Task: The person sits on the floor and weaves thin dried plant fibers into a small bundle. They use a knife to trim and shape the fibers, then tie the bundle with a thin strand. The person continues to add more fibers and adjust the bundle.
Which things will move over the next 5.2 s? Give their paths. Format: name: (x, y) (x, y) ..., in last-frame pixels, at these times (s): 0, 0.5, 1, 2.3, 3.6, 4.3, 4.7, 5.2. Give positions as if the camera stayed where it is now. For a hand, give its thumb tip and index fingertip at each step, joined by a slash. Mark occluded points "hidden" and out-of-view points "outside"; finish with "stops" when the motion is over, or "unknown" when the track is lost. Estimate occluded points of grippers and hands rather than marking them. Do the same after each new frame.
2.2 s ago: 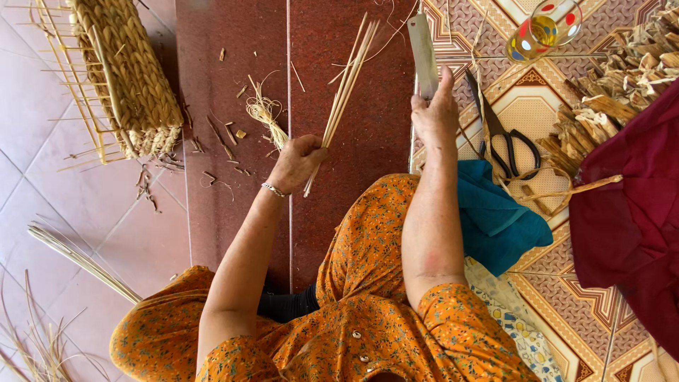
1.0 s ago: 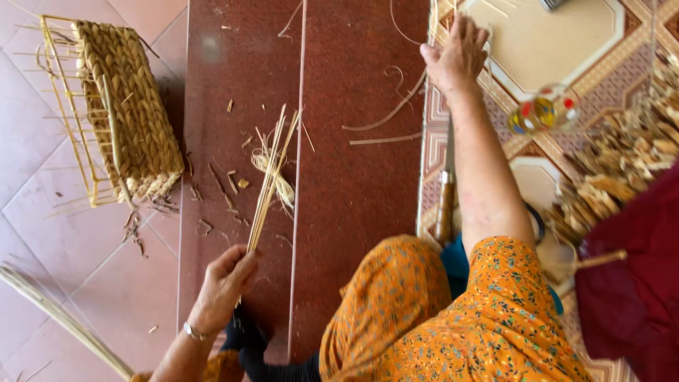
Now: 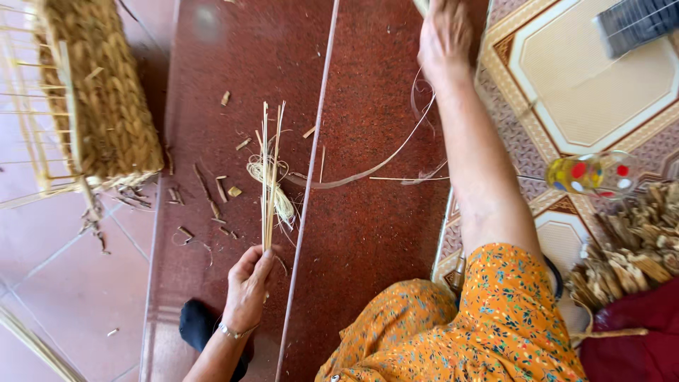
bundle of straight pale fiber strips: (269, 180) (206, 182) (390, 150) (388, 225) (318, 240) (55, 224) outside (56, 236)
loose bunch of thin curly fibers: (423, 11) (403, 127) (395, 211) (408, 245) (387, 246) (397, 205) (396, 186) (406, 208)
left hand: (271, 253)/(281, 251) (258, 267)/(263, 262) (339, 211)/(339, 186) (363, 234)/(366, 225) (280, 257)/(280, 250) (15, 316)/(22, 312) outside (60, 310)/(81, 306)
right hand: (444, 29)/outside (446, 174)/(449, 154) (458, 266)/(473, 245) (381, 242)/(378, 235) (387, 235)/(391, 233) (443, 204)/(445, 201) (453, 198)/(454, 190) (455, 195)/(457, 193)

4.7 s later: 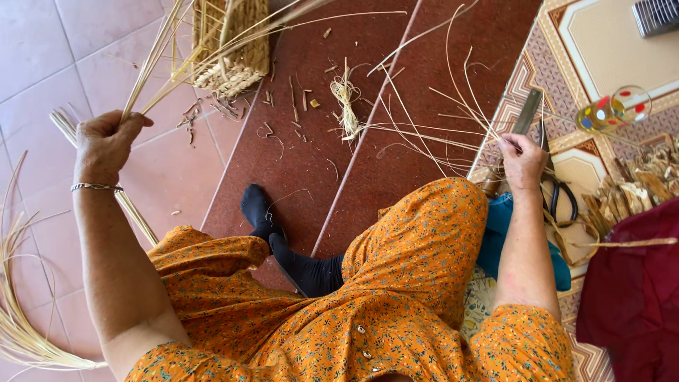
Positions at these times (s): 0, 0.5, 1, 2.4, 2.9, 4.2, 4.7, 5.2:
bundle of straight pale fiber strips: (170, 58) (216, 73) (367, 98) (364, 105) (386, 85) (325, 65) (335, 86) (353, 102)
loose bunch of thin curly fibers: (451, 117) (458, 132) (444, 144) (461, 137) (482, 139) (469, 136) stops
left hand: (142, 113)/(148, 119) (200, 126)/(209, 133) (354, 136)/(358, 148) (355, 159)/(361, 163) (388, 132)/(394, 134) (345, 68)/(356, 70) (348, 87)/(362, 94) (380, 142)/(390, 140)
right hand: (497, 131)/(499, 126) (500, 123)/(502, 122) (436, 142)/(429, 140) (491, 128)/(490, 134) (503, 103)/(510, 107) (419, 140)/(416, 135) (409, 130)/(379, 130) (418, 132)/(379, 127)

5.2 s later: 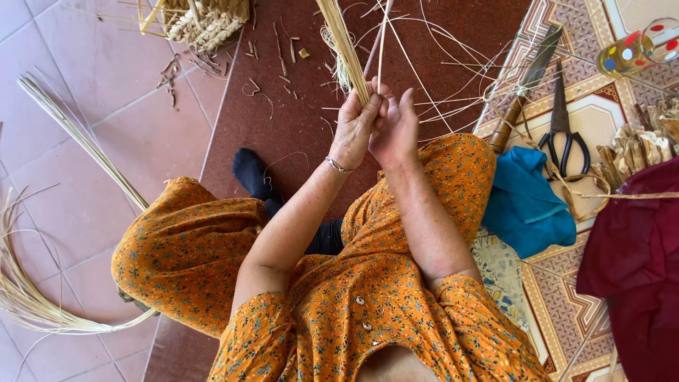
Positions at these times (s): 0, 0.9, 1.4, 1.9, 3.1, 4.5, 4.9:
bundle of straight pale fiber strips: (343, 45) (303, 42) (309, 47) (299, 48) (244, 51) (269, 67) (349, 60)
left hand: (375, 92)/(387, 89) (327, 88)/(338, 86) (335, 94)/(346, 95) (336, 93)/(343, 85) (290, 81)/(302, 77) (287, 81)/(302, 85) (317, 103)/(318, 99)
right hand: (418, 78)/(374, 74) (409, 43)/(410, 50) (443, 34)/(442, 30) (382, 78)/(374, 78) (381, 90)/(376, 90) (373, 84)/(373, 84) (353, 94)/(353, 95)

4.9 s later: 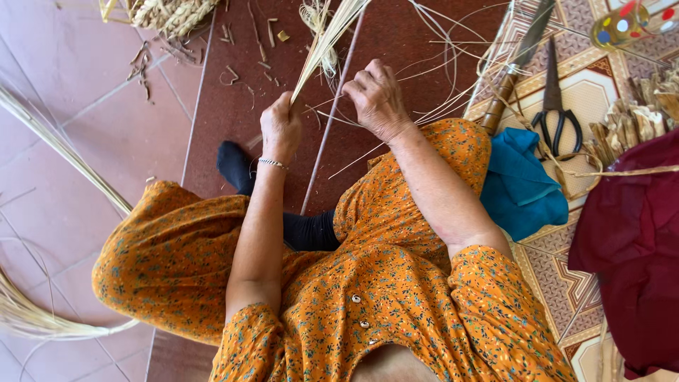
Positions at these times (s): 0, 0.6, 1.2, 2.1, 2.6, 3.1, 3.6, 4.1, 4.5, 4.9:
bundle of straight pale fiber strips: (327, 40) (170, 53) (238, 61) (252, 65) (283, 66) (148, 76) (193, 75) (284, 65) (275, 65) (261, 61)
left hand: (295, 89)/(296, 85) (208, 74)/(223, 77) (263, 73)/(276, 67) (281, 77)/(287, 81) (316, 92)/(315, 92) (217, 82)/(216, 88) (256, 93)/(257, 96) (309, 95)/(324, 101) (299, 97)/(309, 103) (292, 100)/(302, 105)
right hand: (333, 78)/(333, 79) (448, 19)/(464, 2) (318, 135)/(312, 135) (366, 115)/(363, 114) (341, 117)/(344, 113) (400, 52)/(404, 57) (336, 80)/(322, 73) (368, 64)/(357, 72) (375, 130)/(373, 122) (390, 128)/(391, 121)

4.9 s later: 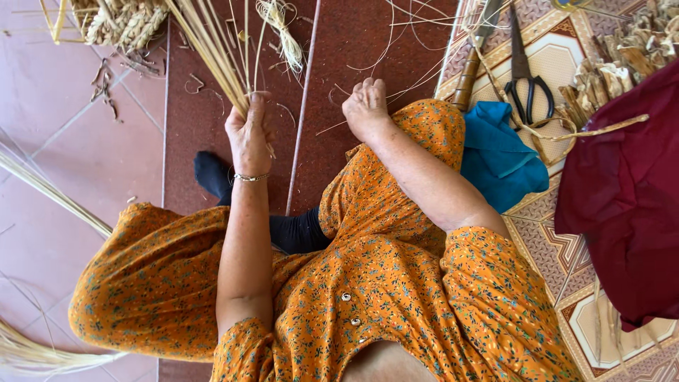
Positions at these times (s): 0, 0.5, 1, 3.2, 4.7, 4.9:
bundle of straight pale fiber strips: (217, 58) (210, 50) (112, 78) (160, 28) (224, 27) (214, 29)
left hand: (257, 95)/(268, 100) (278, 109)/(278, 97) (183, 93)/(208, 100) (245, 90)/(256, 97) (278, 74)/(297, 83) (279, 68)/(299, 74)
right hand: (363, 113)/(364, 106) (265, 92)/(271, 94) (295, 86)/(290, 69) unknown

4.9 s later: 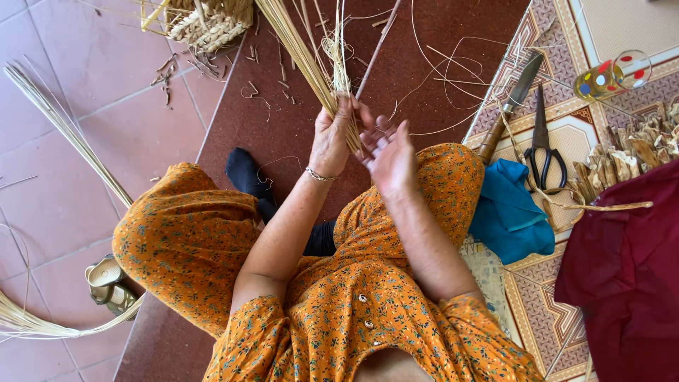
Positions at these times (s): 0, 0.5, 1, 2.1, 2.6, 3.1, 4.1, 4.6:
bundle of straight pale fiber strips: (302, 58) (318, 46) (356, 64) (413, 68) (385, 78) (380, 80) (359, 59) (358, 61)
black-handled scissors: (541, 142) (541, 142) (541, 142) (541, 142) (541, 142) (541, 142) (558, 133) (540, 147)
teal cloth: (509, 212) (509, 212) (509, 212) (509, 212) (509, 212) (485, 266) (490, 249) (490, 249)
long twisted dried stalk: (562, 207) (562, 207) (562, 207) (562, 207) (562, 207) (562, 207) (585, 205) (559, 99)
left hand: (343, 99)/(358, 108) (350, 111)/(363, 120) (330, 136)/(358, 162) (348, 153)/(349, 146) (323, 144)/(327, 138) (317, 135)/(320, 139) (305, 120)/(306, 124) (302, 123)/(303, 126)
right hand: (409, 118)/(379, 115) (381, 103)/(349, 96) (359, 112)/(349, 81) (344, 129)/(339, 129) (447, 147)/(447, 142) (460, 235)/(466, 225) (534, 141)/(562, 128) (542, 161)/(512, 129)

